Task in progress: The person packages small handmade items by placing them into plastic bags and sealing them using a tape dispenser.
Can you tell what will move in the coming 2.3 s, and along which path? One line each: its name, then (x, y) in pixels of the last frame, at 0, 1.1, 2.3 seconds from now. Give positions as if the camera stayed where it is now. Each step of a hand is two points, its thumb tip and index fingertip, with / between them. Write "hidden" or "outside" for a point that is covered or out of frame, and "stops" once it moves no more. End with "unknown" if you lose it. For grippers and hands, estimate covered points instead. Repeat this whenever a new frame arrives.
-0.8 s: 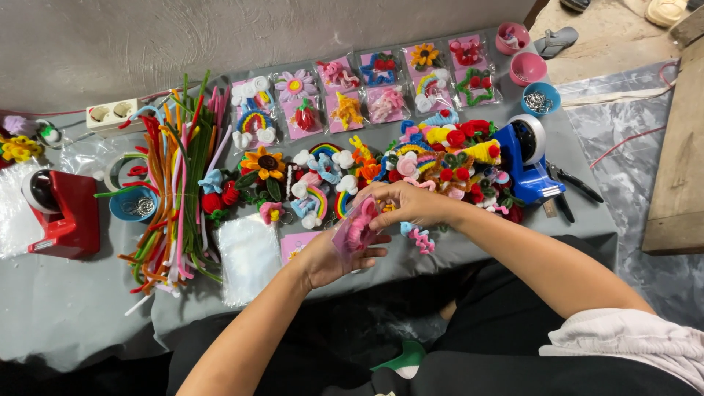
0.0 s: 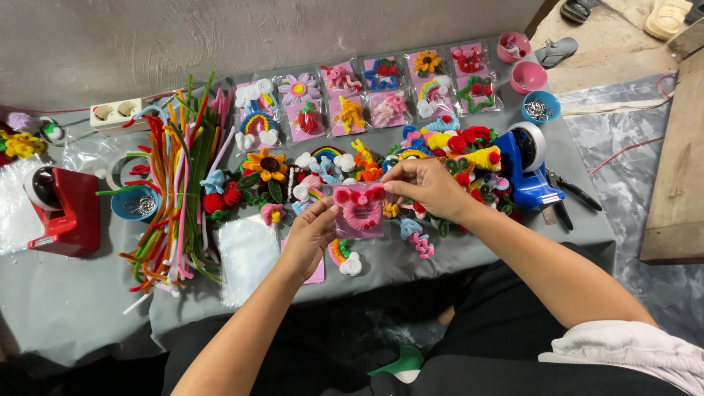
left hand: (337, 208)/(343, 199) (332, 202)/(335, 200) (352, 218)/(349, 207)
right hand: (387, 188)/(382, 184) (383, 182)/(379, 185) (368, 213)/(365, 194)

